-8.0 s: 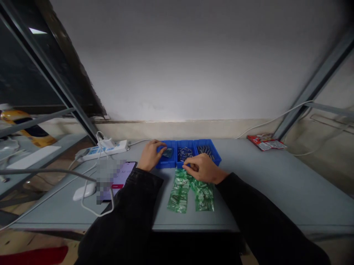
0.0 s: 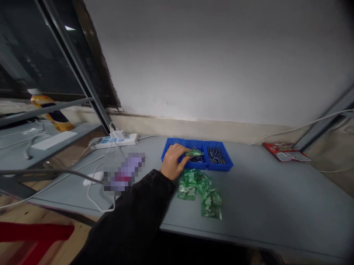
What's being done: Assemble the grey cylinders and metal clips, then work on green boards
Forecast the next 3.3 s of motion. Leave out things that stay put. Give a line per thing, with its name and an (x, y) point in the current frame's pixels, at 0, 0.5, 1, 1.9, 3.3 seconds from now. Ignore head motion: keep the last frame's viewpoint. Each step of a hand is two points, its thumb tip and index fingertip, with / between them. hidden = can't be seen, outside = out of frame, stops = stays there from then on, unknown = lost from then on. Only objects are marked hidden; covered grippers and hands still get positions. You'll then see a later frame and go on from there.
left hand: (192, 155)/(192, 153) (194, 153)/(192, 142) (195, 156)/(193, 142) (196, 158)/(195, 154) (191, 153)/(197, 150)

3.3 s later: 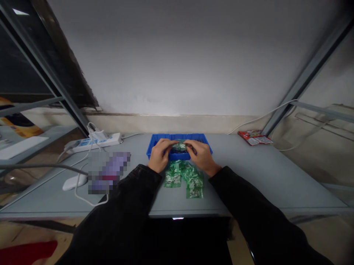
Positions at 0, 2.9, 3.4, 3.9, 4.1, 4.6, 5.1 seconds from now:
small green bag of parts: (179, 147) (178, 146) (176, 145) (172, 145) (159, 140) (161, 146) (160, 146)
left hand: (173, 146)/(178, 143) (175, 148)/(175, 146) (174, 144)/(174, 143) (168, 141)/(167, 136) (158, 138)/(157, 135) (166, 145)/(165, 147) (178, 179)/(175, 170)
right hand: (187, 147)/(182, 144) (182, 255)/(183, 257) (179, 145)/(179, 140) (181, 146)/(181, 143) (186, 141)/(185, 143) (183, 148)/(183, 150) (185, 148)/(186, 150)

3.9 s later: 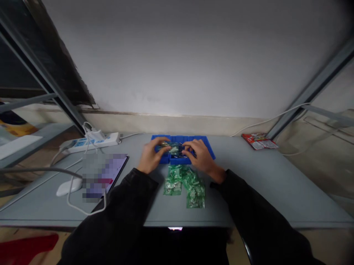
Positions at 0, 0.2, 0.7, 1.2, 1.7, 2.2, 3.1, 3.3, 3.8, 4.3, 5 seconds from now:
small green bag of parts: (173, 149) (159, 143) (161, 149) (160, 150) (160, 150) hidden hidden hidden hidden hidden hidden
small green bag of parts: (196, 198) (196, 198) (196, 198) (196, 198) (193, 196) (179, 152) (182, 155) (182, 153) (183, 155) (183, 154) (168, 141)
left hand: (169, 145)/(167, 140) (158, 141)/(157, 137) (166, 149)/(166, 150) (178, 187)/(175, 176) (195, 200)/(193, 185) (180, 152)/(175, 149) (178, 155)/(182, 154) (182, 157)/(181, 153) (183, 158)/(181, 155) (180, 157)/(181, 156) (168, 144)/(165, 140)
right hand: (183, 151)/(182, 147) (188, 146)/(187, 147) (184, 153)/(184, 154) (186, 153)/(187, 155) (189, 151)/(191, 155) (189, 151)/(185, 143) (184, 158)/(183, 156) (185, 155)/(185, 159) (186, 155)/(184, 159) (185, 155)/(186, 161) (190, 148)/(188, 144)

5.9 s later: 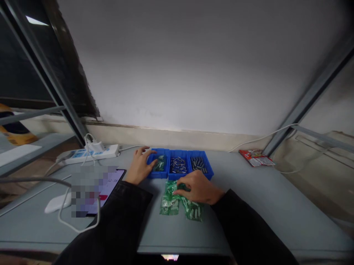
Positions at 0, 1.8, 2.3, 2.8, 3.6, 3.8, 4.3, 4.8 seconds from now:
small green bag of parts: (170, 205) (181, 170) (180, 169) (177, 162) (176, 165) stops
left hand: (155, 159)/(156, 153) (177, 174)/(179, 173) (178, 173)/(179, 172) (177, 166)/(176, 167) (175, 167)/(175, 161) (174, 166)/(174, 154) (177, 168)/(178, 166) (176, 168)/(175, 163)
right hand: (174, 196)/(177, 188) (186, 175)/(187, 167) unknown

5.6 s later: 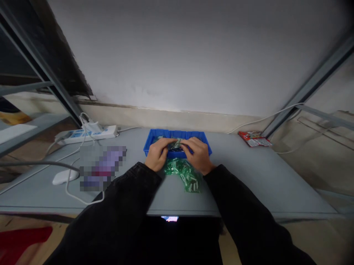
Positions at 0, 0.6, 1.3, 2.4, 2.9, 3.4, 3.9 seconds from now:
left hand: (169, 146)/(178, 141) (175, 146)/(174, 146) (174, 144)/(171, 136) (177, 149)/(177, 147) (178, 149)/(177, 146) (175, 146)/(175, 144) (169, 143)/(176, 138)

